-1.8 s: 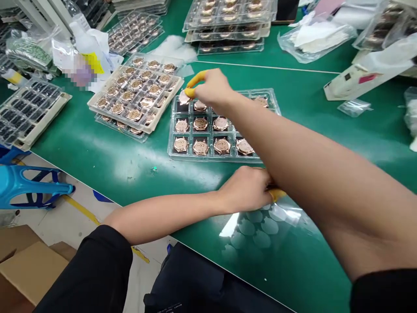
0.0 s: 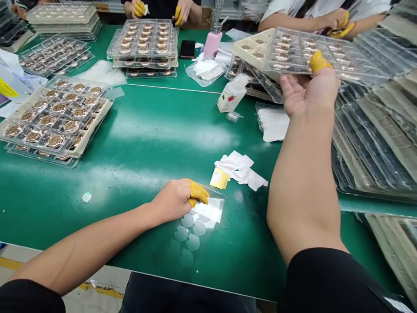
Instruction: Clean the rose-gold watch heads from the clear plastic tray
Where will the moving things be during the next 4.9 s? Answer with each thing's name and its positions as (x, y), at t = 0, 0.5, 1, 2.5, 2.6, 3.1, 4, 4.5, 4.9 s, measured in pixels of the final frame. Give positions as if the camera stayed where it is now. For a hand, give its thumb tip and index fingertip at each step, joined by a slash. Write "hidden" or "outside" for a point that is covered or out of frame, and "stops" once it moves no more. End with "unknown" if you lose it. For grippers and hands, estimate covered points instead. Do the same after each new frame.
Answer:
clear plastic tray of watch heads: (323, 57) hidden hidden (305, 66) stops
clear plastic tray of watch heads: (52, 113) (52, 113) (59, 122) (153, 134) stops
rose-gold watch head: hidden hidden hidden (187, 136) (187, 136) (187, 136) (204, 189) (195, 178) (192, 184)
metal tweezers: hidden hidden hidden (210, 173) (210, 174) (199, 176) (189, 188) (203, 179) (198, 209)
left hand: (189, 195)/(205, 205) (194, 199)/(211, 204) (200, 203)/(194, 208) (207, 204)/(213, 196) (207, 205)/(213, 196) (203, 183)/(204, 180) (206, 203)/(205, 175) (201, 194)/(199, 169) (200, 196)/(201, 175)

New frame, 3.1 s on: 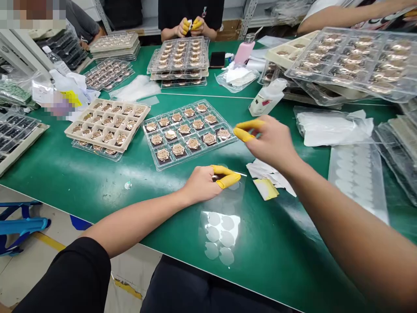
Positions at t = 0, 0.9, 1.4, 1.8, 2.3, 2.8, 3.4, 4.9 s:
rose-gold watch head: (223, 134) (241, 184) (231, 174) (227, 179) (229, 177) (232, 179) (238, 182) (233, 177)
metal tweezers: (233, 174) (222, 185) (238, 176) (231, 205) (230, 204) (233, 206) (245, 179) hidden
left hand: (238, 180)/(238, 179) (242, 199)/(239, 174) (237, 190)/(233, 168) (235, 193)/(235, 173) (237, 192)/(235, 173) (235, 193)/(237, 173) (239, 195)/(240, 175) (236, 191)/(235, 170)
right hand: (235, 137)/(235, 135) (234, 187)/(244, 169) (256, 162)/(254, 162) (239, 178)/(233, 178) (238, 176)/(237, 177) (235, 177)/(237, 179) (252, 174)/(249, 161) (237, 178)/(238, 180)

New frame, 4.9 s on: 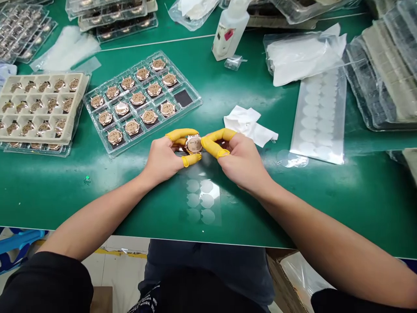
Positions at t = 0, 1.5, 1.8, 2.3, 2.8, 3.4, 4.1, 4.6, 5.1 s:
rose-gold watch head: (194, 144) (194, 145) (194, 144) (196, 144) (195, 145) (195, 146) (194, 146) (198, 84) (192, 90)
yellow and white pad: hidden hidden hidden (234, 140) (206, 147) (212, 146) (219, 137) (214, 137) (214, 137)
metal tweezers: hidden hidden hidden (207, 143) hidden hidden (206, 149) (199, 158) (200, 156)
left hand: (200, 159)/(198, 136) (199, 159)/(198, 136) (200, 159)/(198, 136) (201, 158)/(197, 135) (199, 159)/(198, 137) (199, 161)/(198, 139) (201, 161)/(198, 138) (204, 162)/(200, 137) (201, 158)/(202, 143)
right hand: (196, 145)/(201, 146) (198, 141)/(201, 145) (199, 140)/(203, 141) (242, 154)/(250, 145) (199, 152)/(202, 148) (202, 151)/(208, 149) (221, 133)/(228, 130) (194, 88)/(199, 80) unknown

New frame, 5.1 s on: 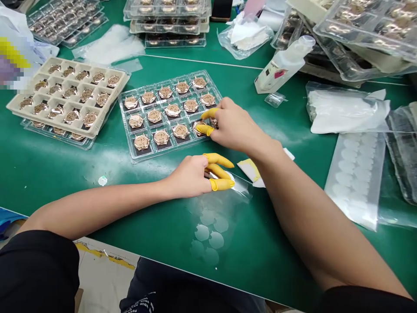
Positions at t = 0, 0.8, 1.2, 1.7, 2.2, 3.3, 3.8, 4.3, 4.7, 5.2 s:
rose-gold watch head: (232, 113) (219, 119) stops
rose-gold watch head: (199, 128) (225, 181) (225, 174) (223, 171) (226, 172) (219, 174) (221, 173) (222, 175) (225, 175) (220, 174)
yellow and white pad: (250, 170) (247, 168) (246, 167) (264, 145) stops
white wiping cloth: (282, 161) (282, 161) (282, 161) (270, 176) (292, 183) (240, 182) (336, 38) (305, 44) (301, 153) (242, 183)
metal tweezers: (228, 183) (232, 195) (244, 182) (243, 181) (242, 185) hidden (239, 183) (237, 183) (241, 184) hidden
left hand: (231, 187)/(231, 170) (231, 202)/(231, 173) (233, 196)/(232, 165) (233, 192)/(229, 163) (232, 193)/(231, 164) (226, 190)/(231, 167) stops

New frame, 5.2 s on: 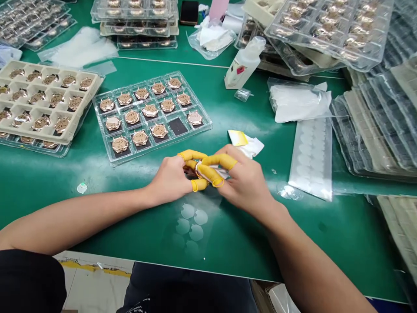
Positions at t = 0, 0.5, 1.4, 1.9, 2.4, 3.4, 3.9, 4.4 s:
yellow and white pad: (238, 138) (238, 138) (238, 138) (238, 138) (238, 138) (238, 138) (243, 133) (217, 176)
white wiping cloth: (216, 173) (216, 173) (246, 168) hidden hidden hidden hidden hidden
right hand: (211, 166)/(210, 167) (211, 168)/(209, 168) (222, 172)/(225, 169) (219, 168)/(221, 167) (207, 172)/(211, 170) (208, 169)/(212, 169) (236, 136)/(247, 136) (219, 170)/(218, 178)

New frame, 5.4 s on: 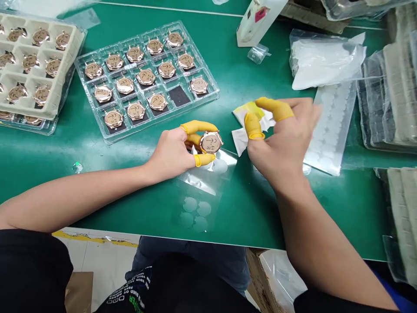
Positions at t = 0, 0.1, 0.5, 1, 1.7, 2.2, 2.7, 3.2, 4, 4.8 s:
rose-gold watch head: (210, 143) (210, 144) (178, 98) (178, 95) (178, 91) stops
rose-gold watch head: (157, 102) (157, 102) (157, 102) (156, 100) (209, 148) (206, 144) (204, 144) (205, 141) (209, 154) (210, 152)
white wiping cloth: hidden hidden hidden hidden hidden (230, 142) (219, 143) (222, 140) (246, 137) (248, 127)
metal tweezers: (225, 155) (223, 155) (217, 156) (216, 157) (219, 156) (220, 156) hidden hidden hidden (226, 140)
left hand: (213, 161)/(216, 134) (212, 160)/(217, 134) (214, 163)/(218, 140) (213, 163)/(217, 147) (214, 167)/(212, 138) (211, 162)/(211, 135) (212, 160)/(212, 135) (213, 159)/(211, 133) (210, 167)/(215, 143) (214, 169)/(215, 142)
right hand: (238, 126)/(242, 111) (220, 137)/(225, 120) (179, 92)/(181, 85) (155, 105)/(160, 93) (202, 147)/(212, 133) (224, 139)/(225, 137) (210, 141)/(210, 140) (212, 140)/(211, 140) (224, 144)/(218, 133) (244, 117)/(241, 122)

